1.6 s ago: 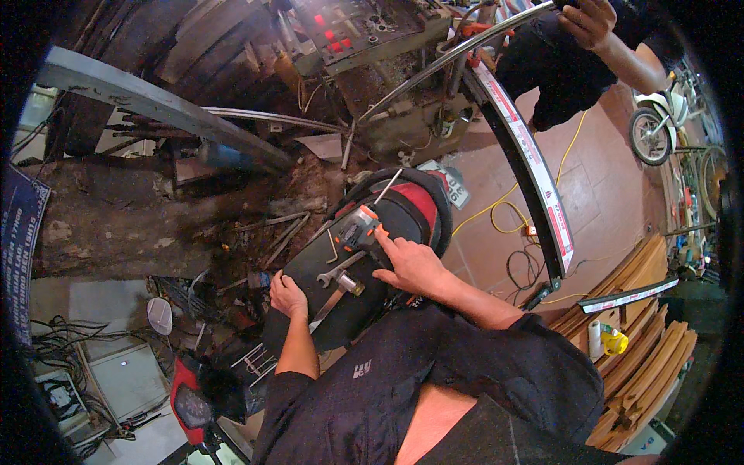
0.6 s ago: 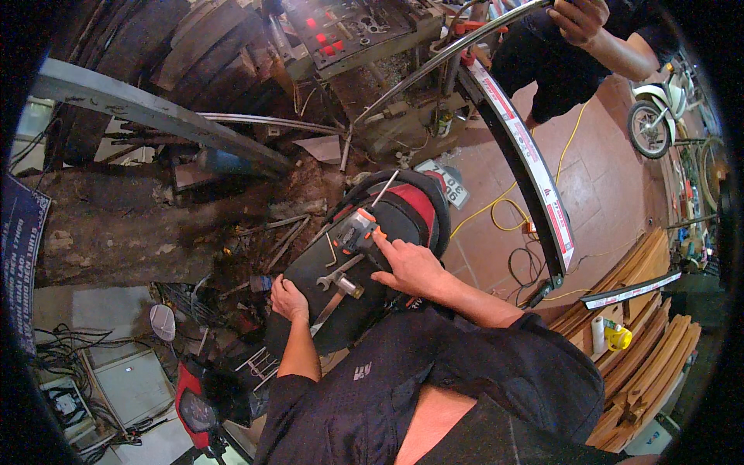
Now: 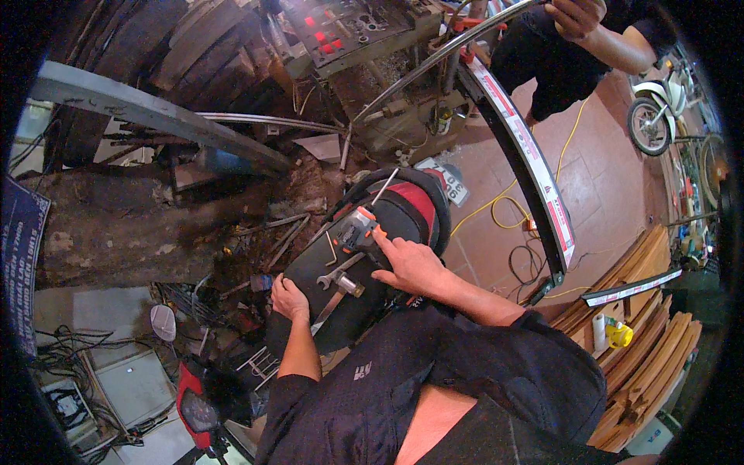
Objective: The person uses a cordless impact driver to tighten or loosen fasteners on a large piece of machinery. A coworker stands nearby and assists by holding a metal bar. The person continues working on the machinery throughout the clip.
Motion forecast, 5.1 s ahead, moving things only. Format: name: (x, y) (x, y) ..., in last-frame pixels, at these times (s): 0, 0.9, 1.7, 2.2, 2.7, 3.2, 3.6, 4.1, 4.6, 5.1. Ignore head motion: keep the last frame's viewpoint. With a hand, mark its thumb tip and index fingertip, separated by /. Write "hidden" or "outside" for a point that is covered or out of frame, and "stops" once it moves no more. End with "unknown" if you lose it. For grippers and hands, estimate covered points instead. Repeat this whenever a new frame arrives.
right hand: (377, 276)/(379, 231) (374, 278)/(377, 233) (367, 279)/(372, 237) (370, 279)/(372, 235) (374, 261)/(376, 221) (377, 70)/(381, 46) (389, 69)/(388, 52) (392, 63)/(391, 50) (345, 91)/(349, 69) (341, 107)/(345, 86)

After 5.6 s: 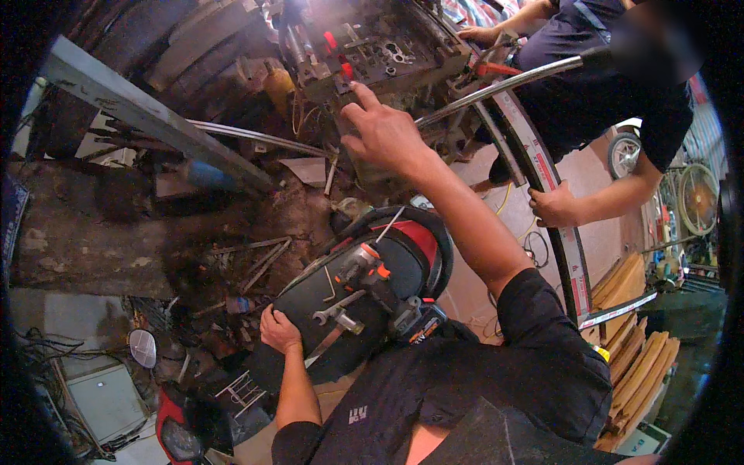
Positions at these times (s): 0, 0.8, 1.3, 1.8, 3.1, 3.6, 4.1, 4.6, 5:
right hand: (349, 141)/(354, 115) (345, 155)/(352, 133) (378, 234)/(376, 218) (387, 256)/(390, 249) (378, 253)/(387, 244) stops

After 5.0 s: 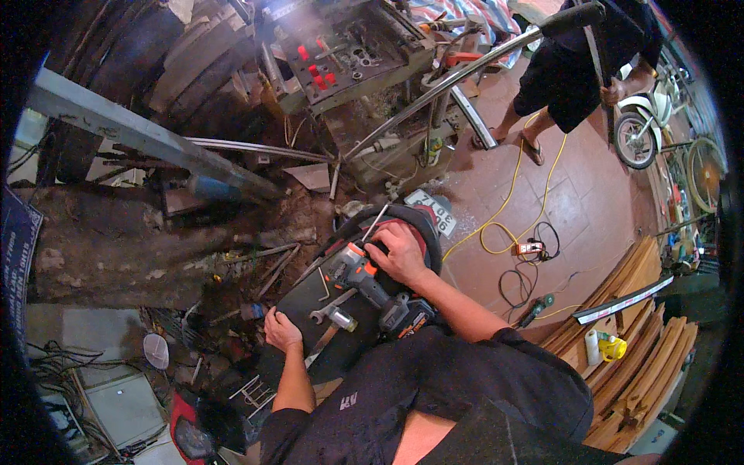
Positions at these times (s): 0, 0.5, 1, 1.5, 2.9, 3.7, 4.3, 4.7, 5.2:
left hand: (278, 312)/(273, 308) (278, 312)/(272, 307) (279, 312)/(274, 308) (279, 305)/(275, 301) (573, 398)/(587, 372) (554, 287)/(546, 284) (465, 299)/(455, 293) (540, 227)/(531, 229) (567, 216)/(560, 215)
right hand: (369, 248)/(376, 240) (368, 249)/(377, 240) (371, 247)/(379, 240) (380, 246)/(384, 229) (576, 391)/(562, 383) (525, 402)/(517, 408) (547, 357)/(542, 362) (569, 316)/(560, 322) (571, 314)/(564, 319)

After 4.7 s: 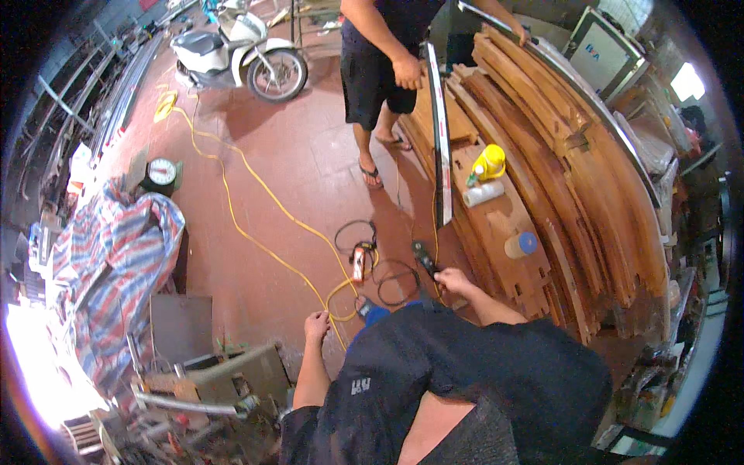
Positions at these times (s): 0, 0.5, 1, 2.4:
left hand: (326, 310)/(328, 316) (318, 270)/(318, 273) (336, 250)/(316, 225) (322, 308)/(326, 313)
right hand: (432, 275)/(437, 282) (431, 266)/(436, 274) (411, 244)/(417, 252) (434, 278)/(440, 282)

